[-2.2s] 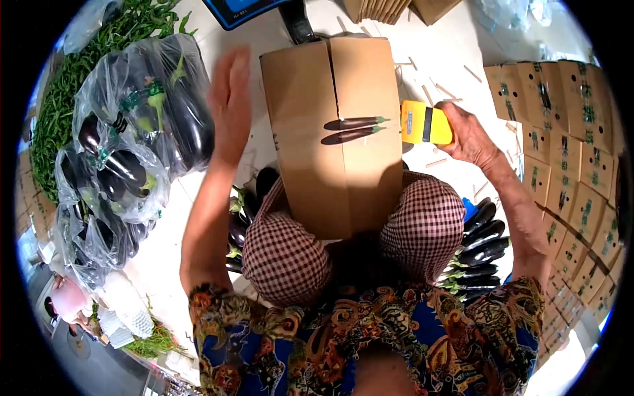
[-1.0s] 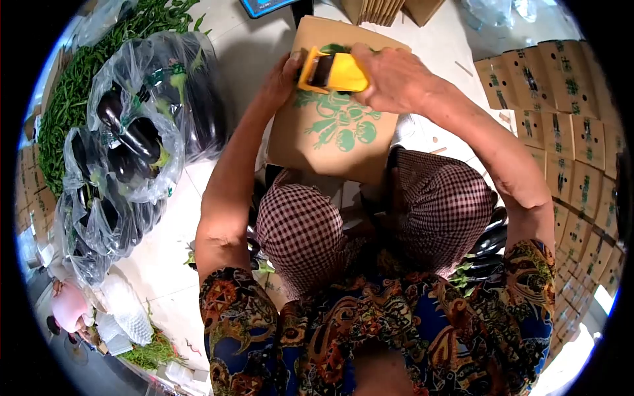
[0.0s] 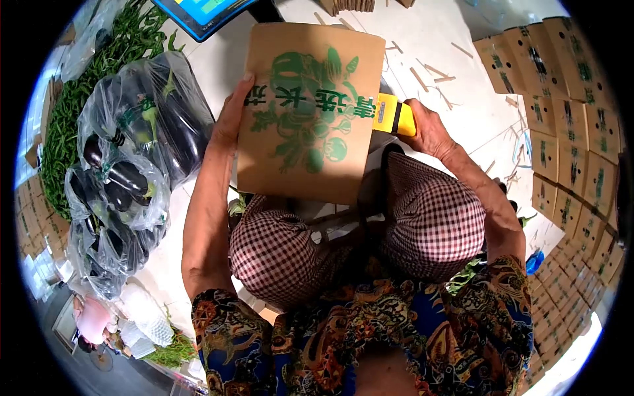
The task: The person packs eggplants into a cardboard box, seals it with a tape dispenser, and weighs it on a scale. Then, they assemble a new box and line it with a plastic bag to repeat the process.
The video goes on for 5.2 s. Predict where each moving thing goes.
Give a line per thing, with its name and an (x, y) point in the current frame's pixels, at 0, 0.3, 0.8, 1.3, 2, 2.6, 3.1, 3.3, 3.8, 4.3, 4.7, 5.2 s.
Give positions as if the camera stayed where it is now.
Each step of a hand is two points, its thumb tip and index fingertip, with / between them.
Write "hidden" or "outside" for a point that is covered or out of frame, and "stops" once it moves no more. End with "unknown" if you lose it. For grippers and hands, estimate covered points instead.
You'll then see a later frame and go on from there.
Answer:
cardboard box with green print: (309, 111) (345, 120) (300, 120) (296, 109) (292, 106) (342, 113) (371, 135) (353, 137) (299, 92) (325, 98) (337, 101) (340, 108)
yellow tape dispenser: (394, 116) (436, 122) (279, 80) (385, 108) (405, 132) (455, 90) (435, 76) (402, 78) (448, 65) (438, 111) (428, 91) (483, 93)
left hand: (249, 72)/(265, 78) (281, 75)/(306, 81) (253, 54)/(265, 50) (250, 53)/(250, 55) (244, 54)/(246, 57) (334, 70)/(319, 24) (319, 100)/(305, 71) (271, 158)/(264, 149) (194, 87)/(207, 87) (225, 63)/(237, 69) (232, 53)/(252, 65) (239, 56)/(252, 64)
right hand: (400, 130)/(409, 112) (441, 136)/(450, 114) (325, 95)/(328, 59) (410, 130)/(422, 106) (420, 147)/(425, 129) (452, 87)/(455, 90) (440, 66)/(431, 76) (401, 68)/(396, 75) (466, 55)/(437, 47) (445, 111)/(432, 97) (441, 78)/(423, 79) (498, 85)/(475, 74)

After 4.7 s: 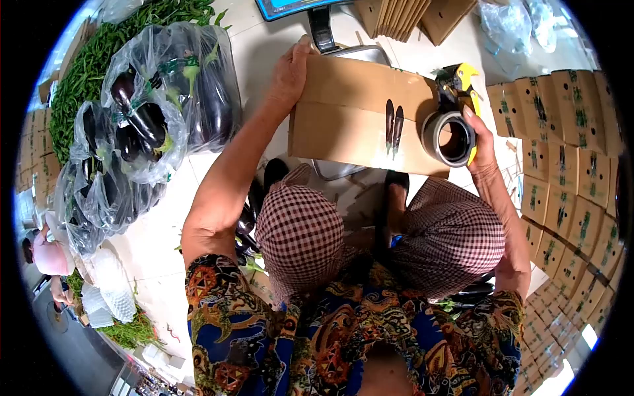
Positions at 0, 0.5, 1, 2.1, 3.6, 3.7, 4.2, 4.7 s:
cardboard box with green print: (369, 114) (368, 121) (364, 119) (371, 131) (371, 131) (371, 131) (371, 125) (355, 127)
yellow tape dispenser: (454, 117) (496, 126) (487, 134) (397, 103) (355, 104) (354, 105) (364, 106) (367, 107)
left hand: (306, 39)/(313, 57) (308, 45)/(312, 57) (303, 42)/(313, 57) (337, 83)/(352, 97) (294, 106)/(295, 111) (300, 107)/(301, 109) (299, 84)/(304, 77) (291, 57)/(311, 61)
right hand: (466, 108)/(451, 107) (510, 120)/(492, 111) (493, 133)/(491, 130) (395, 145)/(412, 89) (372, 125)/(370, 84) (373, 124)/(369, 85) (380, 127)/(371, 84) (381, 128)/(382, 88)

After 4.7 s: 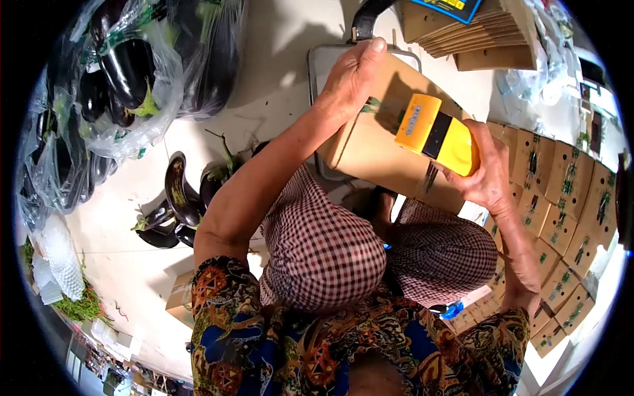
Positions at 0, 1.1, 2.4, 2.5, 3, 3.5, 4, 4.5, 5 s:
cardboard box with green print: (391, 134) (415, 139) (411, 146) (409, 145) (410, 143) (410, 143) (406, 140) (400, 137) (393, 135)
yellow tape dispenser: (437, 135) (493, 179) (434, 187) (431, 188) (426, 186) (439, 182) (429, 173) (434, 178) hidden
left hand: (380, 43)/(385, 54) (391, 59)/(382, 49) (393, 46)/(371, 34) (393, 46)/(370, 34) (395, 47)/(372, 31) (390, 43)/(373, 35) (391, 40)/(382, 42) (380, 35)/(375, 36) (415, 84)/(427, 69)
right hand: (444, 161)/(460, 125) (495, 192)/(507, 179) (433, 195)/(446, 186) (431, 199)/(443, 189) (430, 199)/(440, 189) (413, 165)/(415, 155) (430, 187)/(437, 175) (433, 188)/(444, 177) (449, 138)/(465, 117)

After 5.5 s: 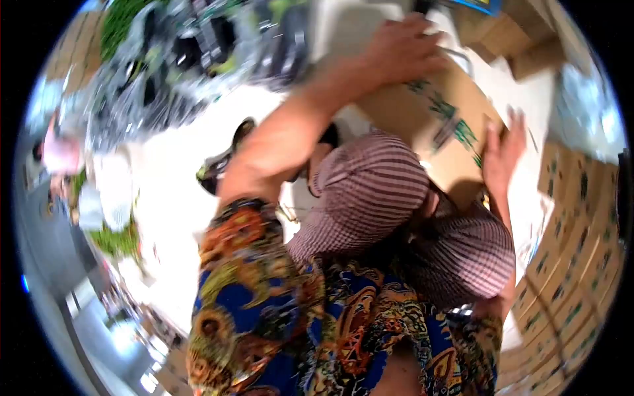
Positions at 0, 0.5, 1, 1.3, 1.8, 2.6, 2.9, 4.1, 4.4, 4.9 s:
cardboard box with green print: (436, 117) (419, 107) (437, 112) (456, 115) (454, 122) (141, 98) (111, 314) (210, 285) (212, 285) (185, 287)
left hand: (427, 66)/(439, 61) (362, 89)/(363, 79) (360, 76)/(372, 85) (384, 60)/(394, 69) (403, 53)/(412, 58) (65, 102)/(87, 70) (115, 244)/(126, 232) (195, 235)/(197, 242) (208, 232)/(203, 233) (290, 231)/(287, 232)
right hand: (491, 124)/(511, 113) (523, 119)/(503, 121) (540, 122)/(517, 122) (546, 141)/(527, 135) (551, 142)/(531, 136) unknown

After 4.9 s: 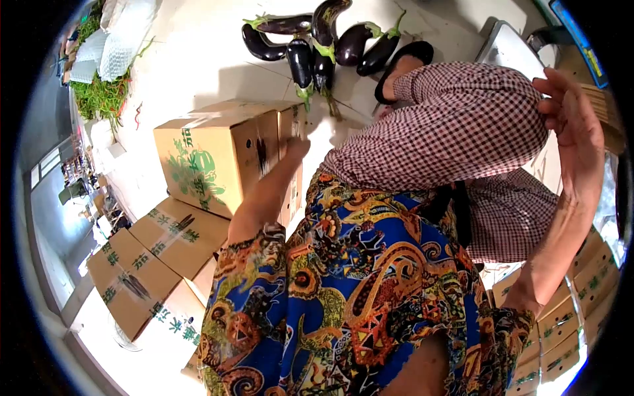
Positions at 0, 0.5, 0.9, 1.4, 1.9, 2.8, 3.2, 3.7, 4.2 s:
cardboard box with green print: (216, 163) (216, 163) (216, 163) (229, 155) (217, 168) (202, 141) stops
left hand: (311, 142)/(303, 143) (287, 80)/(283, 74) (283, 123)/(282, 99) (285, 99)/(258, 96) (251, 135)/(258, 119) (432, 31)/(434, 31) (433, 41)/(429, 36) (400, 55)/(401, 55) (366, 78)/(361, 66)
right hand: (576, 97)/(548, 70) (572, 87)/(550, 69) (559, 93)/(542, 77) (555, 97)/(541, 80) (551, 104)/(538, 91) unknown

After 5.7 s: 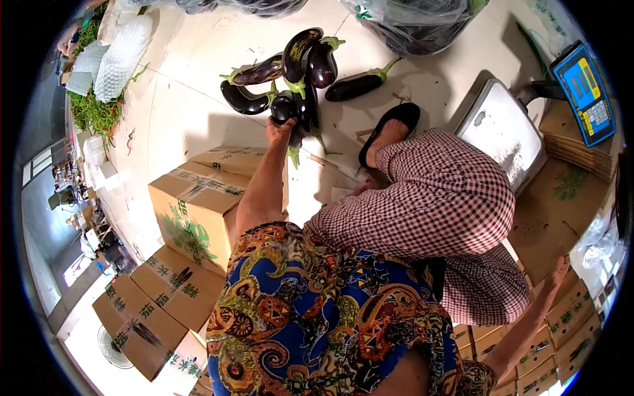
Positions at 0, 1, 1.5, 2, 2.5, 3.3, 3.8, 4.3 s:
flattened cardboard box: (558, 213) (556, 208) (559, 202) (562, 201) (559, 201) (560, 201) (559, 199) (584, 234)
large eggplant with green stem: (283, 112) (309, 110) (297, 129) (270, 142) (262, 130) (284, 122) (288, 102) (299, 127)
left hand: (295, 118)/(279, 114) (342, 148)/(247, 73) (314, 153)/(262, 68) (221, 131)/(242, 58) (199, 109)/(249, 55) (336, 151)/(216, 72) (301, 105)/(268, 78) (293, 118)/(274, 106)
right hand: (561, 259)/(561, 246) (565, 237)/(567, 228) (562, 227)/(564, 219) (564, 228)/(565, 221) (565, 226)/(564, 220) (561, 229)/(564, 221) (563, 230)/(564, 225) (573, 281)/(574, 273)

